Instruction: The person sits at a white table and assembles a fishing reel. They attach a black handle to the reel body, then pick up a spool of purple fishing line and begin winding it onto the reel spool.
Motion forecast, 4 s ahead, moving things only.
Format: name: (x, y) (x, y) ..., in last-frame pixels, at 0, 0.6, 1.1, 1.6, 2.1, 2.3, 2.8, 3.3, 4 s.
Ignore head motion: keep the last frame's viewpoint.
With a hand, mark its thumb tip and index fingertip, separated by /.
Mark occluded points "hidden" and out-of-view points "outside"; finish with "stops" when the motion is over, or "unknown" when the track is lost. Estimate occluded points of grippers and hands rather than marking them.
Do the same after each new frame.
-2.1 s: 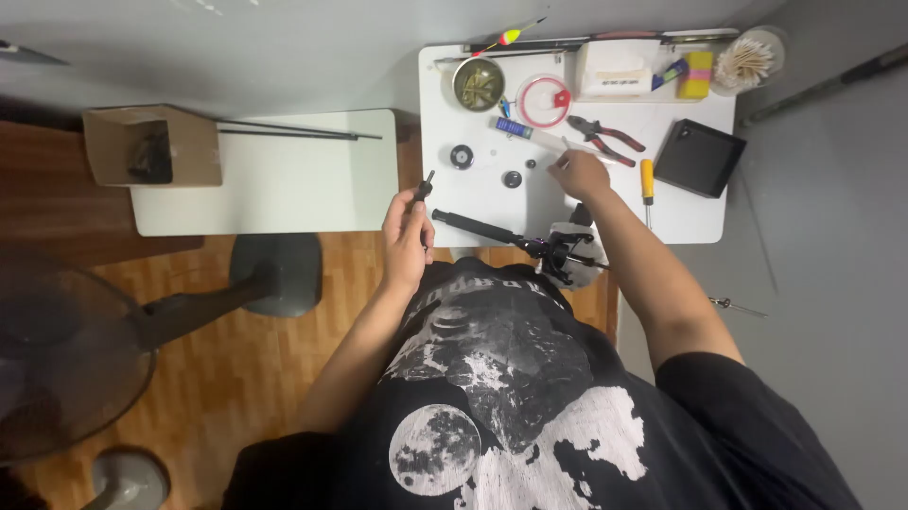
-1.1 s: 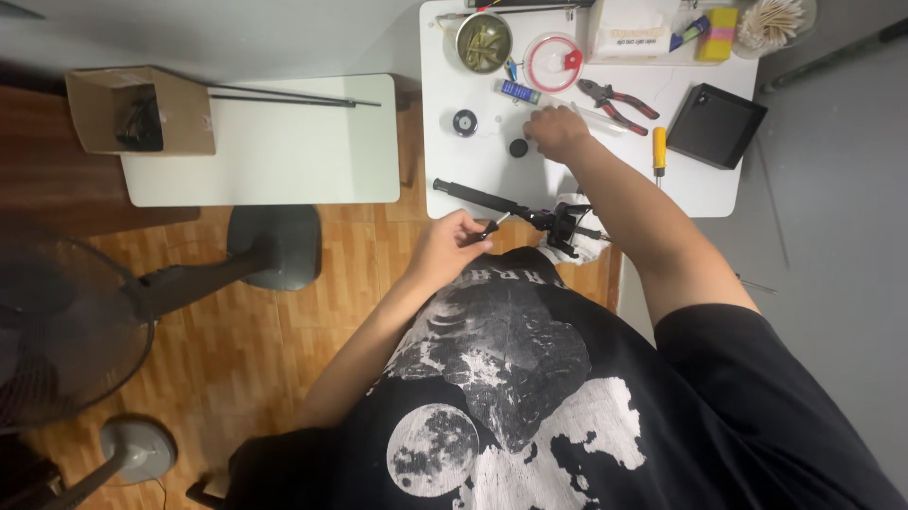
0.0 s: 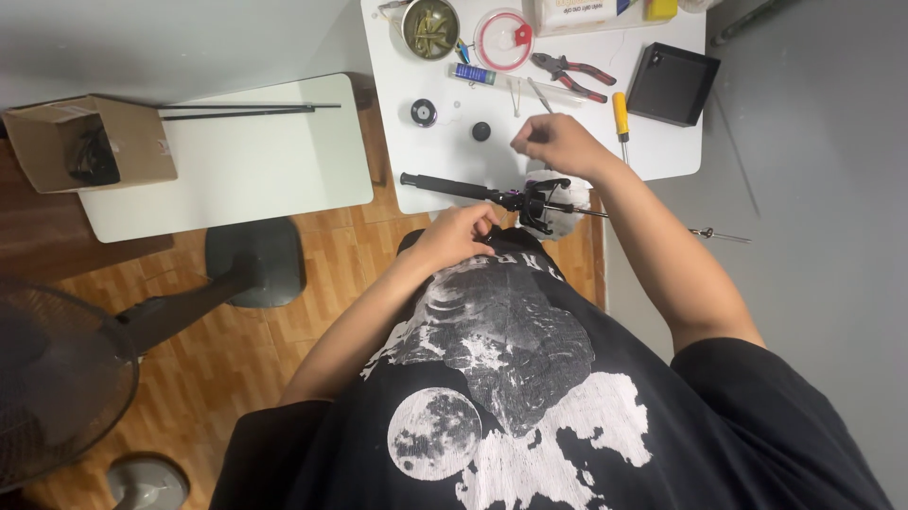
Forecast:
small black screw cap: (519, 147) (514, 167) (508, 178) (505, 182) (504, 184) (503, 183) hidden hidden hidden
right hand: (519, 149)/(519, 148) (513, 173)/(517, 169) (507, 178)/(513, 176) stops

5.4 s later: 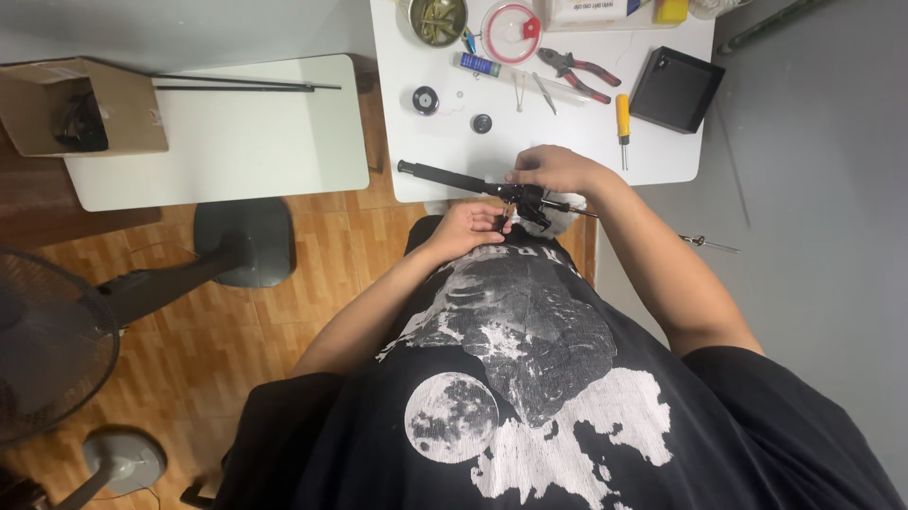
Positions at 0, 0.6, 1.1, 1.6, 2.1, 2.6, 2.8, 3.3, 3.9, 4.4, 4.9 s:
left hand: (499, 240)/(504, 213) (500, 221)/(505, 213) (500, 218)/(505, 207) (499, 216)/(504, 204) (500, 217)/(504, 205) (500, 219)/(502, 207) (500, 242)/(501, 208) (497, 237)/(492, 221) (498, 236)/(495, 221) (500, 225)/(502, 217) (497, 241)/(499, 211)

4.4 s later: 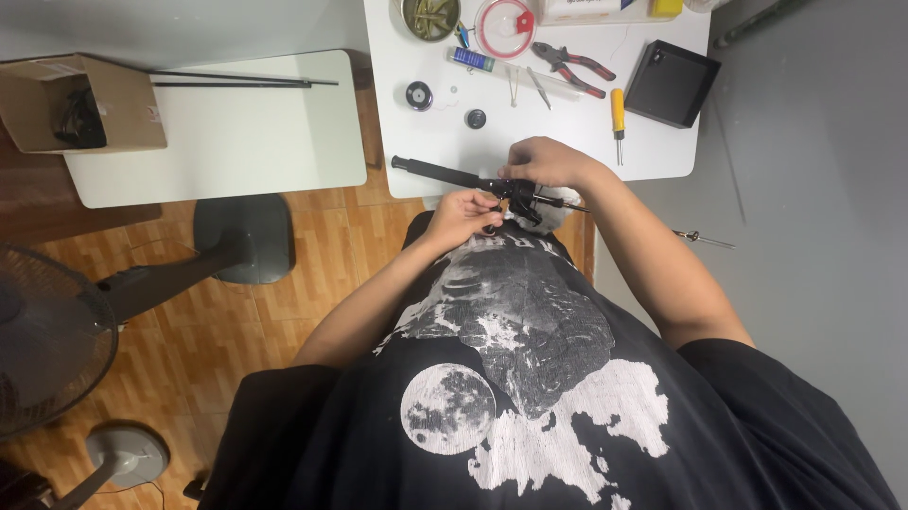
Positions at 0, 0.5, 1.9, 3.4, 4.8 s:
black reel handle: (495, 217) (496, 211) (493, 208) (491, 205) (490, 197)
right hand: (501, 176)/(516, 176) (501, 172)/(515, 172) (511, 165)/(504, 162) stops

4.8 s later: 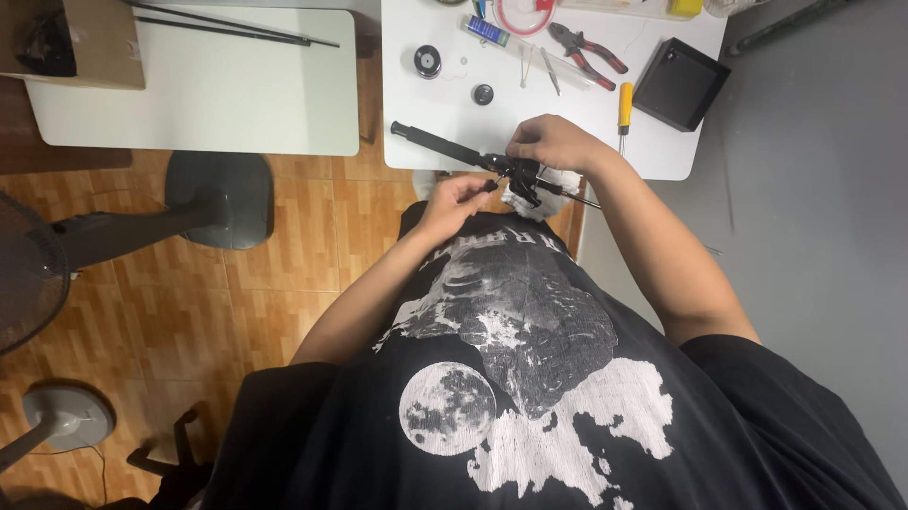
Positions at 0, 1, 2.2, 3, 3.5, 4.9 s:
left hand: (487, 197)/(492, 187) (491, 201)/(491, 178) (496, 214)/(488, 189) (498, 214)/(490, 189) (501, 202)/(486, 188) (503, 209)/(489, 196)
right hand: (512, 153)/(514, 152) (511, 152)/(513, 151) (505, 150)/(509, 149) (503, 151)/(514, 155) (494, 147)/(526, 156) (503, 159)/(514, 158)

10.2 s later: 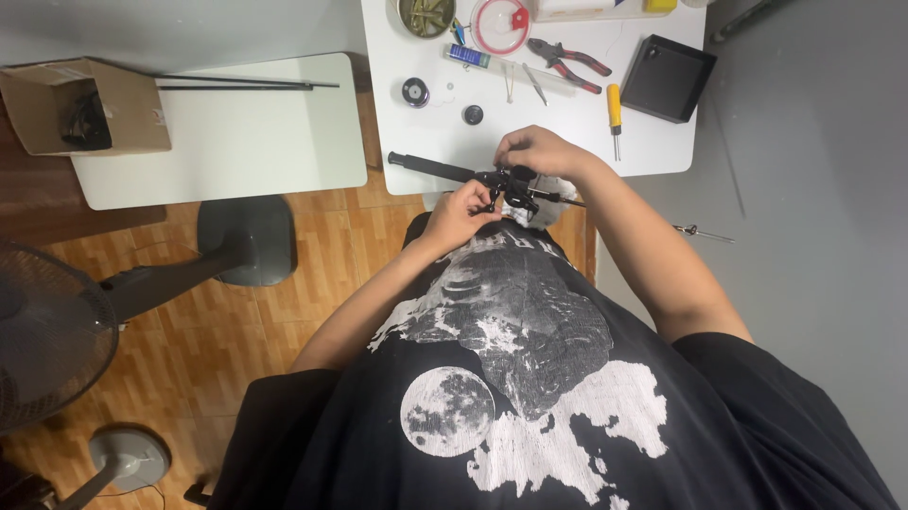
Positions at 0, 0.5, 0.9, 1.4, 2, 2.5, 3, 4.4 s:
left hand: (498, 215)/(484, 202) (499, 216)/(484, 203) (499, 219)/(485, 205) (499, 224)/(484, 210) (499, 223)/(483, 211) (499, 225)/(483, 214) (498, 228)/(482, 217) (512, 174)/(514, 169)
right hand: (505, 161)/(497, 164) (507, 162)/(499, 166) (496, 162)/(499, 167) (496, 171)/(510, 177) (501, 169)/(497, 175) (500, 173)/(500, 171) (500, 177)/(499, 175) (548, 187)/(553, 168)

